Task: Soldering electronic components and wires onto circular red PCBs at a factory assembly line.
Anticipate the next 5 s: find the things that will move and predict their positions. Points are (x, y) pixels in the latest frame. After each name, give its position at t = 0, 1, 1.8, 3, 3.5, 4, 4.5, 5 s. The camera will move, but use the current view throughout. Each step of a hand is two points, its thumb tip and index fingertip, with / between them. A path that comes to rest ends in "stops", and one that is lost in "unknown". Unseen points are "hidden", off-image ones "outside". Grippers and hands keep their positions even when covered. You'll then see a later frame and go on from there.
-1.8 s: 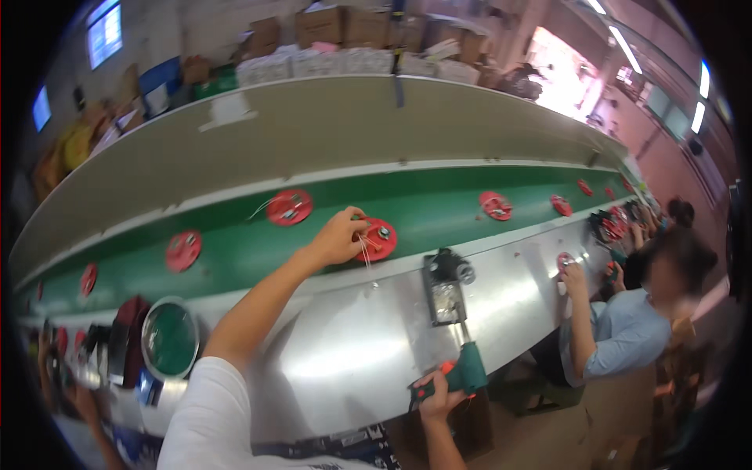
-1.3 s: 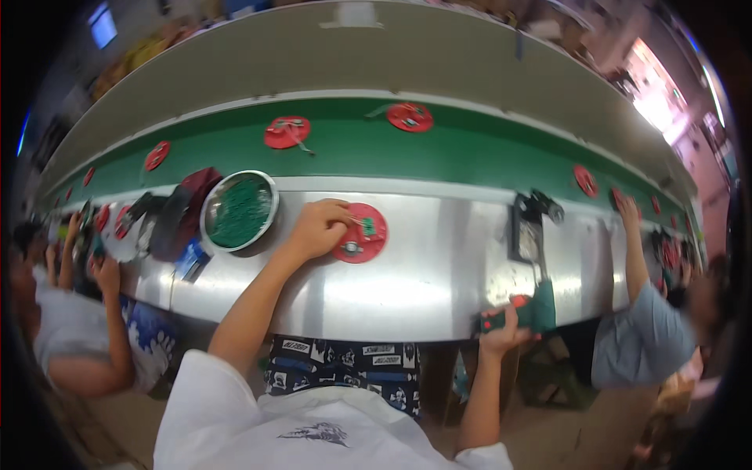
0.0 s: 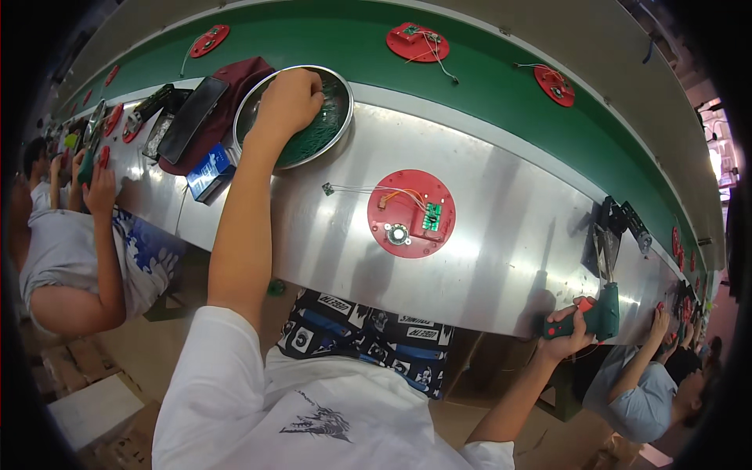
green soldering gun: (603, 313) (527, 322) (522, 309) (528, 313) (518, 312) (542, 312) (578, 309) (583, 304)
left hand: (318, 96)/(313, 91) (412, 217)/(413, 211) (409, 215)/(411, 211) (410, 218)/(413, 209) (409, 220)/(410, 215) (409, 219)/(409, 215) (407, 222)/(404, 221) (407, 216)/(408, 213)
right hand: (580, 311)/(586, 298) (496, 335)/(512, 293) (494, 326)/(502, 289) (496, 327)/(510, 287) (486, 329)/(499, 291) (516, 325)/(524, 288) (560, 317)/(554, 293) (569, 308)/(561, 289)

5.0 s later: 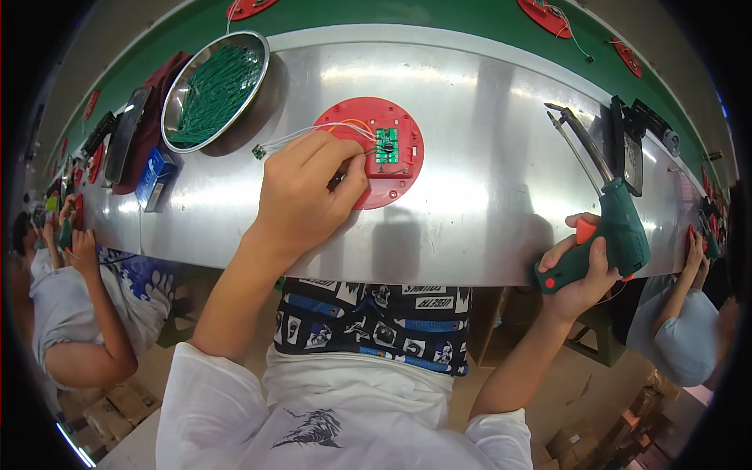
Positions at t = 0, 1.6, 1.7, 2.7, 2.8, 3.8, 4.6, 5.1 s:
green soldering gun: (620, 229) (642, 281) (642, 281) (651, 246) (653, 245) (652, 247) (527, 216) (534, 204)
red disc with circuit board: (544, 15) (582, 54) (580, 59) (330, 153) (344, 157) (344, 124) stops
short green wire: hidden hidden hidden hidden hidden (196, 53) (352, 124) (356, 125)
left hand: (359, 157)/(358, 152) (572, 48)/(573, 37) (568, 48)/(570, 39) (328, 184)/(363, 164) (349, 189)/(378, 170) (203, 38)/(205, 34) (341, 140)/(326, 147) (336, 145)/(330, 141)
right hand: (605, 237)/(588, 215) (635, 279)/(622, 256) (635, 277)/(622, 254) (642, 243)/(626, 224) (644, 245)/(628, 226) (638, 247)/(626, 230) (481, 248)/(491, 193) (496, 237)/(496, 190)

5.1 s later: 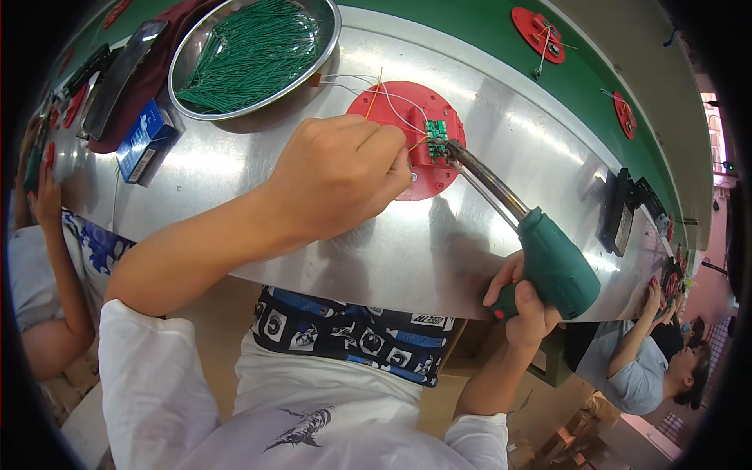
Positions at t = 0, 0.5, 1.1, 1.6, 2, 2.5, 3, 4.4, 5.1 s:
green soldering gun: (557, 264) (572, 257) (575, 256) (573, 261) (564, 268) (560, 270) (556, 268) (623, 337) (617, 327)
red disc with circuit board: (537, 34) (537, 34) (537, 34) (537, 34) (537, 34) (537, 34) (537, 34) (537, 34) (617, 155)
left hand: (387, 157)/(387, 153) (388, 156)/(388, 152) (379, 131)/(386, 116) (397, 146)/(403, 133) (403, 150)/(412, 133) (395, 148)/(409, 138) (397, 148)/(411, 138) (612, 106)/(635, 94) (580, 124)/(585, 121)
right hand: (522, 286)/(524, 240) (542, 277)/(545, 231) (548, 274)/(549, 231) (542, 277)/(546, 234) (523, 287)/(544, 235) (519, 297)/(536, 241) (516, 293)/(522, 250) (618, 332)/(620, 310) (614, 313)/(608, 297)

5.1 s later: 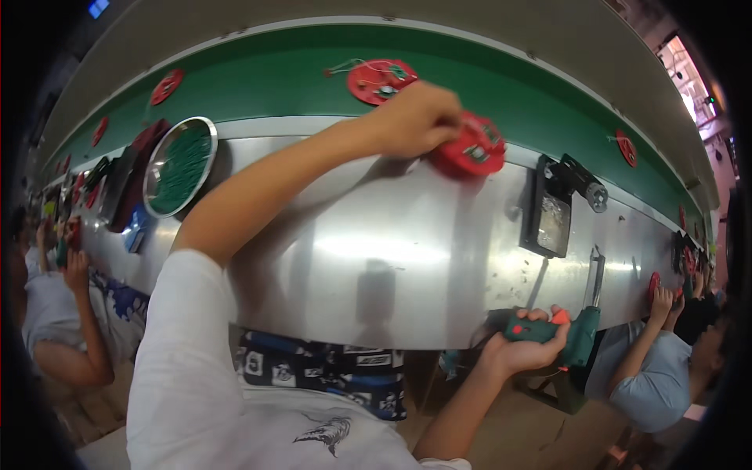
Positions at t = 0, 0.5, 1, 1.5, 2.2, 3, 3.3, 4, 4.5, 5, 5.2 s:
green soldering gun: (578, 336) (586, 308) (585, 308) (587, 330) (589, 327) (447, 346) (398, 342) (397, 327) (411, 318) (410, 316) (422, 323)
red disc with circuit board: (468, 143) (292, 237) (275, 240) stops
left hand: (444, 132)/(450, 126) (255, 225)/(260, 222) (201, 154)/(202, 152) (199, 136)/(199, 135) (192, 152)/(193, 148) (264, 250)/(259, 246) stops
right hand: (568, 321)/(556, 304) (577, 300)/(566, 290) (575, 295)/(561, 294) (577, 310)/(565, 302) (582, 315)/(571, 305) (412, 354)/(428, 309) (362, 360)/(378, 312) (366, 349)/(384, 308) (382, 342)/(388, 309) (383, 346)/(396, 302) (393, 345)/(401, 304)

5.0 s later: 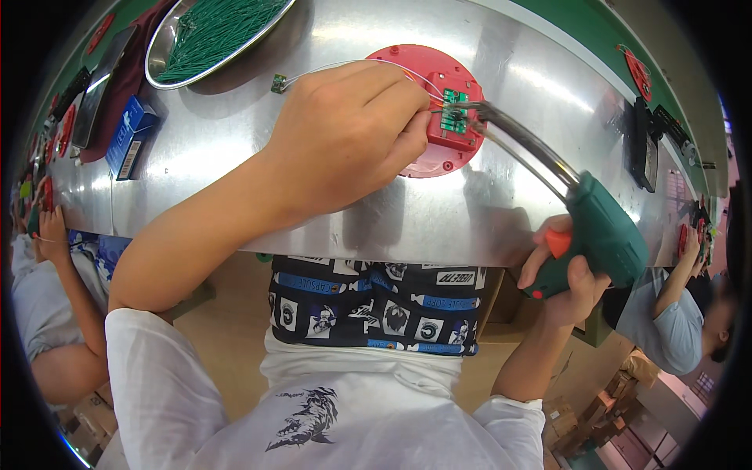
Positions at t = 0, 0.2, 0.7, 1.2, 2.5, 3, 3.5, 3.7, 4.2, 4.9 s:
green soldering gun: (605, 230) (617, 238) (613, 232) (612, 237) (594, 248) (622, 244) (633, 230) (629, 231) (644, 243) (642, 261)
left hand: (416, 116)/(415, 108) (418, 117)/(417, 110) (415, 117)/(415, 108) (410, 88)/(431, 62) unknown
right hand: (582, 264)/(570, 214) (594, 263)/(573, 216) (597, 253)/(577, 205) (592, 255)/(570, 213) (561, 275)/(556, 228) (602, 262)/(587, 213) (614, 245)/(591, 210) (612, 245)/(588, 212) (627, 251)/(608, 217) (633, 253)/(625, 233)

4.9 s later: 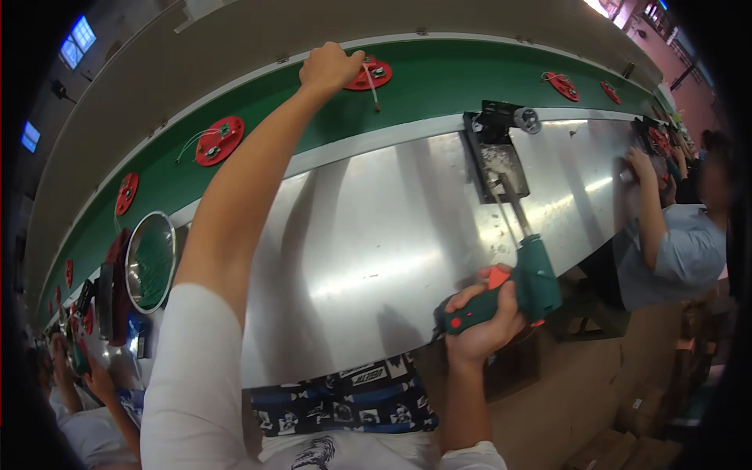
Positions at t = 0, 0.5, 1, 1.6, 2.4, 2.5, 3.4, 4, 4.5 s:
green soldering gun: (535, 280) (536, 286) (528, 265) (532, 253) (523, 244) (523, 247) stops
red disc with circuit board: (368, 74) (391, 71) (305, 194) (248, 274) stops
left hand: (354, 61)/(341, 63) (382, 65)/(377, 63) (283, 169)/(289, 162) (143, 246)/(144, 232) (165, 222)/(164, 214) (176, 211)/(174, 209) (171, 212)/(171, 208) (174, 220)/(175, 217) (142, 217)/(142, 213)
right hand: (513, 284)/(499, 268) (511, 291)/(500, 271) (506, 271)/(488, 260) (521, 255)/(498, 249) (510, 252)/(492, 246) (507, 254)/(489, 247) (505, 258)/(487, 249) (506, 258)/(487, 248) (498, 266)/(487, 247)

